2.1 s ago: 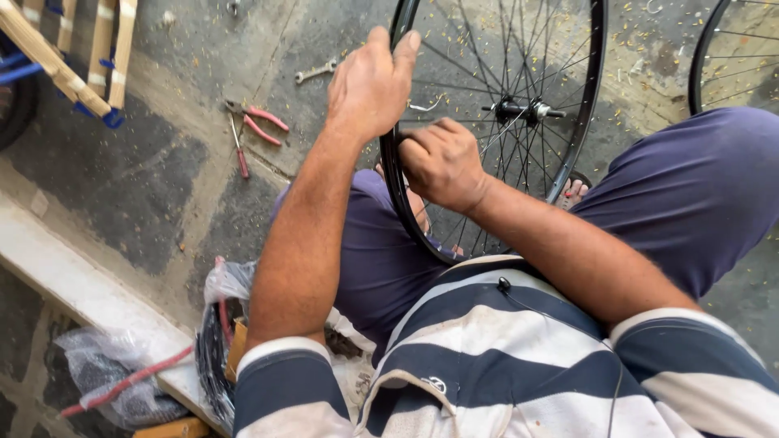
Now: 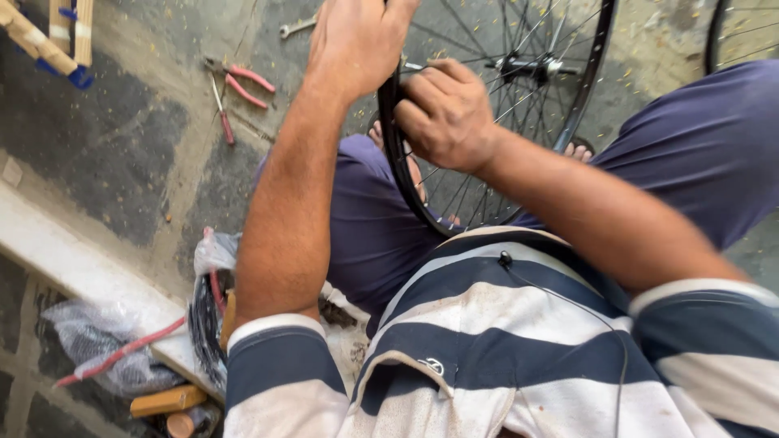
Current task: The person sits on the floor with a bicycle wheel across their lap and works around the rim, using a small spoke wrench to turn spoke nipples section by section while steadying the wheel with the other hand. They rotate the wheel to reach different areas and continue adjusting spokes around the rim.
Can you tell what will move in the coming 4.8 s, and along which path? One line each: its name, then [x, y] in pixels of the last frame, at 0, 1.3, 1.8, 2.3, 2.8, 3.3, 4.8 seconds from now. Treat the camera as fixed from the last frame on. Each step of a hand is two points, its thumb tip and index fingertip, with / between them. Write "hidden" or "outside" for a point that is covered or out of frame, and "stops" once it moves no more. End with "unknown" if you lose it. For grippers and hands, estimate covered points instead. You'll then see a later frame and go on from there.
small round metal spoke wrench: hidden [408, 113] [410, 115] [413, 120] [409, 119] [406, 153] hidden
left hand: [405, 4]/outside outside/[377, 11] unknown
right hand: [403, 118]/[406, 110] [407, 135]/[407, 105] [420, 135]/[404, 102] [416, 141]/[419, 115] [411, 138]/[397, 108] [409, 154]/[404, 142] [401, 130]/[409, 115]

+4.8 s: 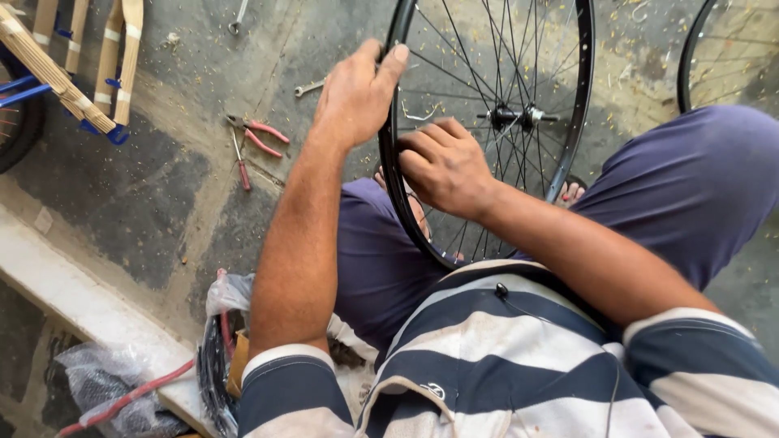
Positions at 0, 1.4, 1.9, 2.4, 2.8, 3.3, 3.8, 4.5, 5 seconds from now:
small round metal spoke wrench: hidden [410, 167] [425, 156] [408, 171] [414, 166] [421, 160] [413, 169] [408, 164] [413, 174]
left hand: [402, 47]/[380, 70] [406, 48]/[390, 56] [404, 50]/[393, 56] [405, 50]/[394, 63] [407, 50]/[390, 69] [406, 52]/[392, 67] [404, 52]/[390, 70] [406, 53]/[391, 72] [408, 50]/[397, 68]
right hand: [406, 177]/[413, 164] [413, 185]/[402, 167] [419, 162]/[413, 147] [404, 162]/[397, 152] [410, 173]/[419, 169] [417, 183]/[424, 160] [413, 189]/[402, 159] [418, 172]/[408, 161] [421, 176]/[401, 158]

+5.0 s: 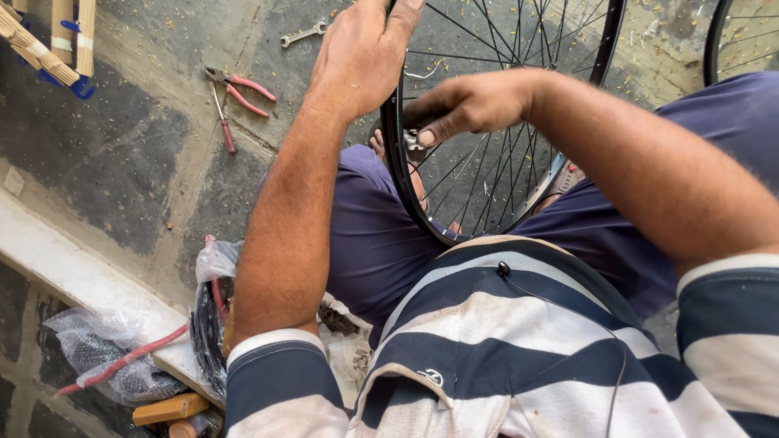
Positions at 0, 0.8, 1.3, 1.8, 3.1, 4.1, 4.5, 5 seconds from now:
small round metal spoke wrench: [413, 140] [411, 142] [405, 134] [421, 147] [409, 118] [407, 119] [405, 123] [403, 128]
left hand: outside/[397, 14] outside outside/[386, 2] [393, 1]/outside outside/[383, 12] outside/[384, 16] outside/[377, 22] outside/[375, 18]
right hand: [422, 143]/[399, 121] [407, 156]/[401, 125] [403, 143]/[417, 128] [427, 158]/[426, 140] [404, 137]/[401, 109] [420, 140]/[411, 118] [402, 143]/[402, 114] [388, 135]/[392, 99]

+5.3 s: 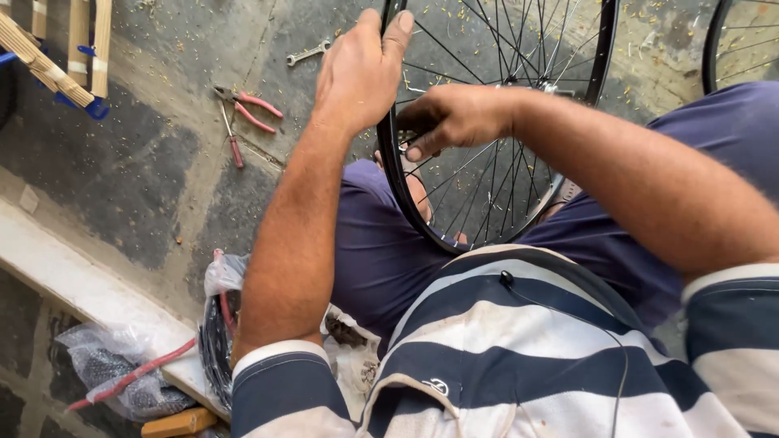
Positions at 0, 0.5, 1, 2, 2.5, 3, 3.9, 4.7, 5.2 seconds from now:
black spoked bicycle wheel: [502, 83] [505, 88] [507, 80] [507, 89] [506, 94] [509, 88] [510, 64] [507, 73] [507, 83]
small round metal spoke wrench: [407, 148] [409, 138] [410, 138] [411, 139] [430, 126] [411, 125] [411, 131] [413, 142] [412, 133]
left hand: [405, 16]/[382, 39] [407, 14]/[383, 45] [410, 13]/[386, 42] outside/[387, 21] [399, 47]/[376, 51] [397, 16]/[378, 61] [410, 12]/[388, 48] stops
right hand: [409, 166]/[395, 145] [415, 161]/[412, 138] [408, 159]/[417, 133] [410, 161]/[406, 125] [431, 157]/[429, 135] [412, 147]/[400, 105] [415, 141]/[396, 118] [411, 155]/[396, 133] [412, 147]/[414, 126]

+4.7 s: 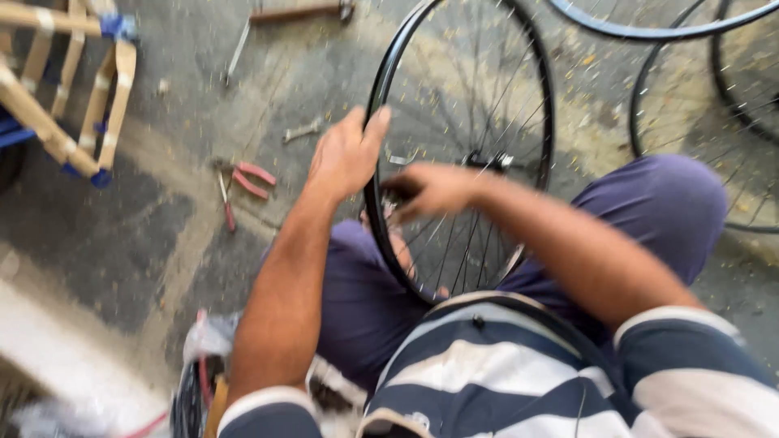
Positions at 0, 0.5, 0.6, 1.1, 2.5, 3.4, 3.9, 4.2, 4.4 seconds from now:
black spoked bicycle wheel: [465, 152] [465, 160] [464, 159] [465, 155] [470, 166] [470, 170] [468, 163] [467, 159] [466, 156]
small round metal spoke wrench: [391, 208] [388, 200] [391, 200] [392, 199] [389, 198] [394, 175] [390, 176] [388, 177] [391, 184]
left hand: [385, 111]/[368, 130] [386, 108]/[369, 131] [385, 108]/[369, 133] [384, 107]/[367, 133] [383, 102]/[363, 124] [379, 136]/[364, 138] unknown
right hand: [389, 219]/[375, 200] [389, 212]/[390, 195] [399, 217]/[396, 195] [386, 216]/[388, 190] [391, 210]/[391, 194] [395, 189]/[397, 172] [384, 181]/[392, 171] [400, 196]/[396, 174] [395, 189]/[376, 177]

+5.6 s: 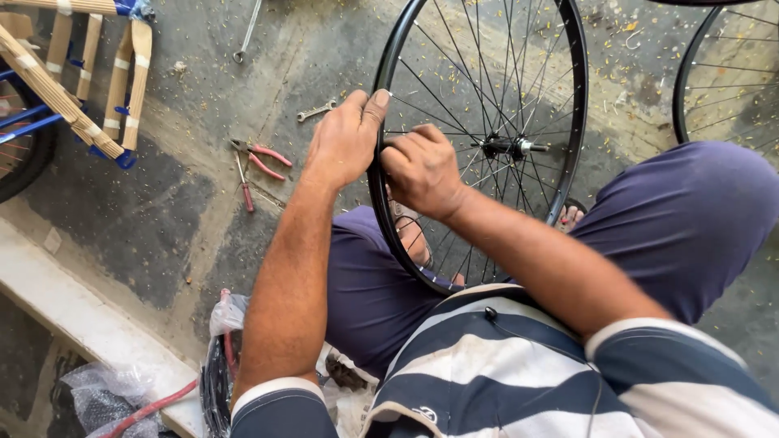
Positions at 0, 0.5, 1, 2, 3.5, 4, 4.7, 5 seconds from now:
black spoked bicycle wheel: [484, 142] [479, 127] [479, 136] [478, 143] stops
right hand: [385, 172]/[391, 163] [395, 174]/[377, 159] [386, 186]/[383, 165] [386, 173]/[399, 164] [402, 176]/[400, 160] [397, 161]/[388, 149] [400, 190]/[403, 169] [401, 181]/[384, 165]

